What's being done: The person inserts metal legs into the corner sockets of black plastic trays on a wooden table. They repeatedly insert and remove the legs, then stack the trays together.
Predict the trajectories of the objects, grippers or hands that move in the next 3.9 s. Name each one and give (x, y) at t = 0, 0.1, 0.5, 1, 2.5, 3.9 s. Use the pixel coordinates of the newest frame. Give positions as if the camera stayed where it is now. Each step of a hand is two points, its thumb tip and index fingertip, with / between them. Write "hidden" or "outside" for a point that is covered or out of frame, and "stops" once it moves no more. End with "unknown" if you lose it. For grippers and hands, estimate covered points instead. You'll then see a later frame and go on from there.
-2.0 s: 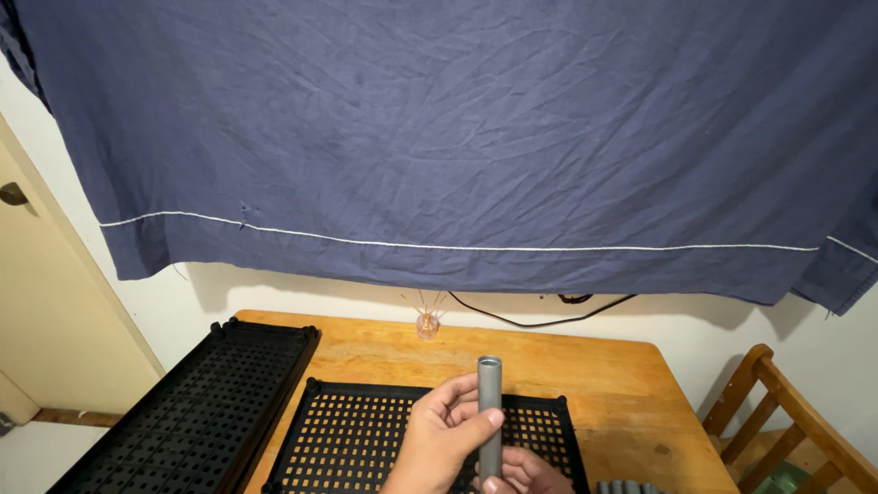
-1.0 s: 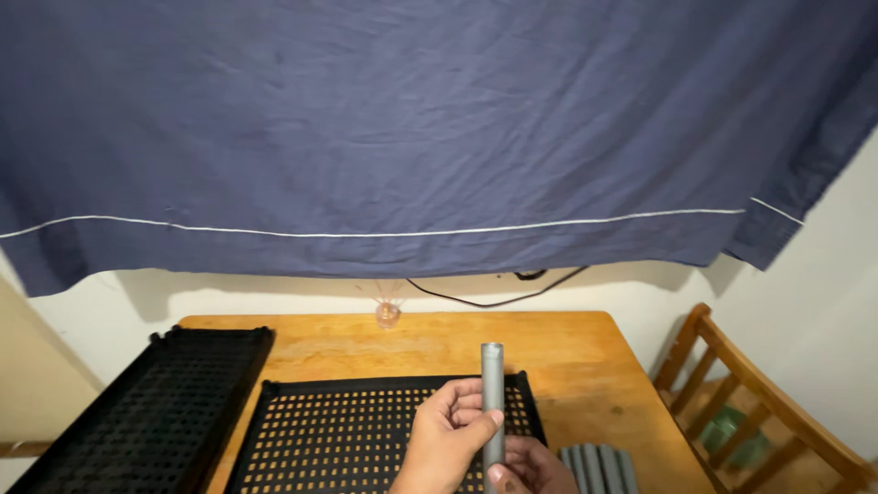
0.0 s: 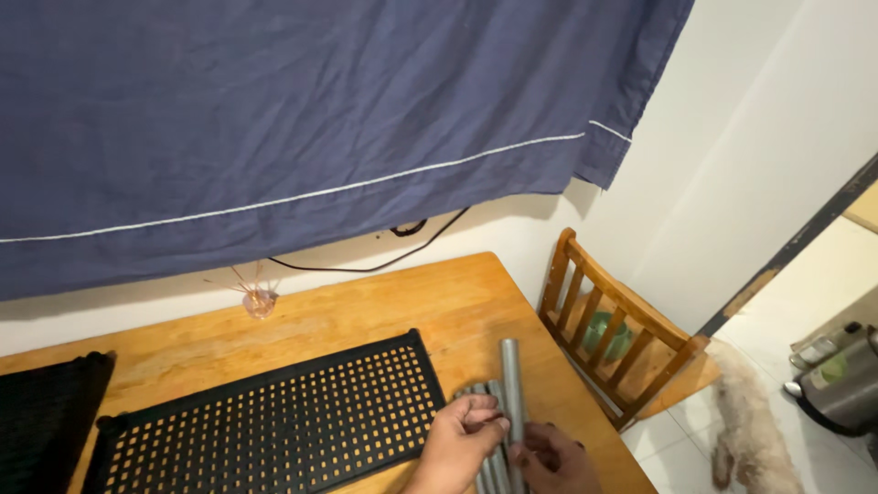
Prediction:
gray metal tube leg: (514, 409) (528, 408) (534, 427) (525, 424) (521, 431) (458, 466)
black perforated plastic tray: (274, 432) (274, 432) (274, 432) (274, 432) (274, 432) (277, 451)
left hand: (501, 427)/(495, 409) (502, 435)/(492, 417) (496, 485)/(473, 438) outside/(474, 444) outside/(458, 447) outside
right hand: (518, 444)/(525, 431) (528, 445)/(538, 433) (534, 459)/(547, 454) (522, 463)/(536, 455) (520, 460)/(527, 453) (442, 446)/(446, 435)

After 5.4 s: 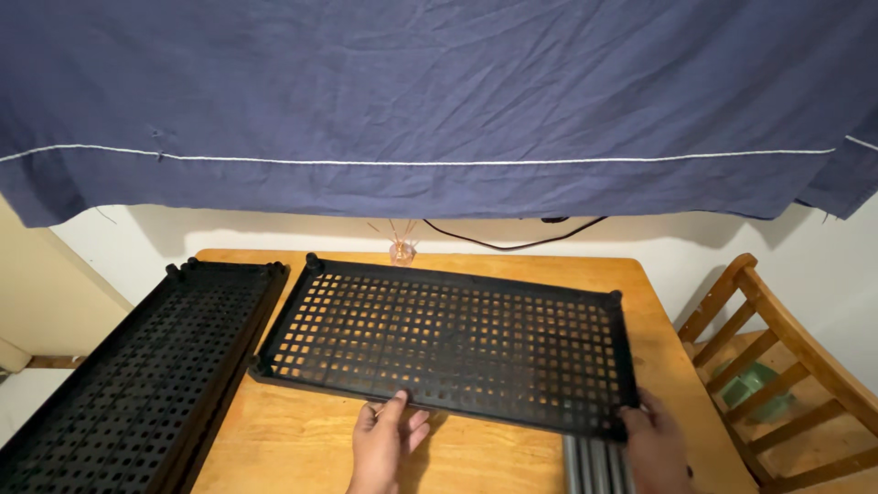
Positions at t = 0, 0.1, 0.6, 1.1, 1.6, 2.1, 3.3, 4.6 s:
black perforated plastic tray: (446, 343) (449, 343) (449, 341) (402, 298) (414, 309) (452, 318) (412, 293) (410, 257)
left hand: (401, 396)/(399, 401) (399, 399)/(397, 406) (395, 397)/(393, 398) (311, 304)/(323, 290) (322, 267)/(337, 251) (360, 284)/(378, 269) (321, 320)/(344, 293) (397, 304)/(367, 280)
right hand: (626, 408)/(625, 389) (633, 406)/(629, 388) (634, 414)/(633, 392) (526, 439)/(533, 420) (523, 354)/(526, 339) (515, 370)/(509, 360) (511, 339)/(493, 338) (469, 354)/(482, 343)

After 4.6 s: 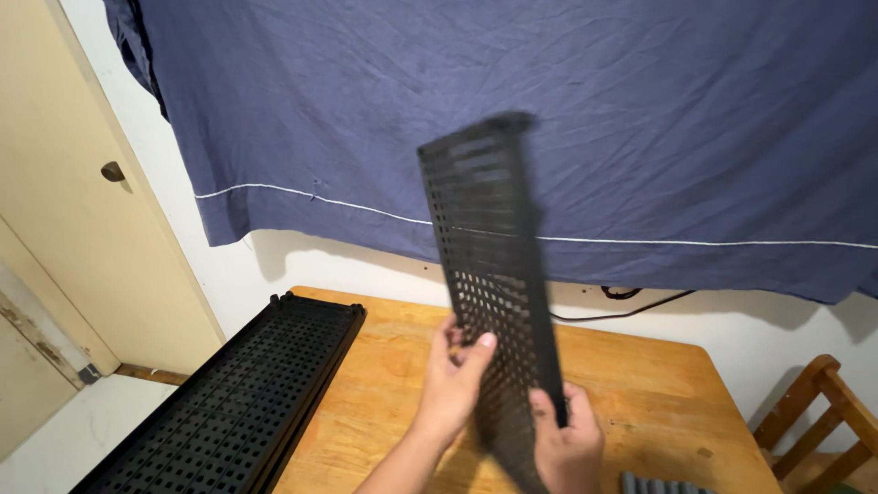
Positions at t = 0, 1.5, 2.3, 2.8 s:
black perforated plastic tray: (497, 302) (427, 363) (240, 399) (237, 401)
left hand: (484, 339)/(456, 317) (335, 398)/(334, 378) (167, 387)/(175, 376) (167, 391)/(172, 381)
right hand: (538, 396)/(550, 388) (497, 413)/(486, 415) (304, 401)/(300, 424) (293, 403)/(293, 417)

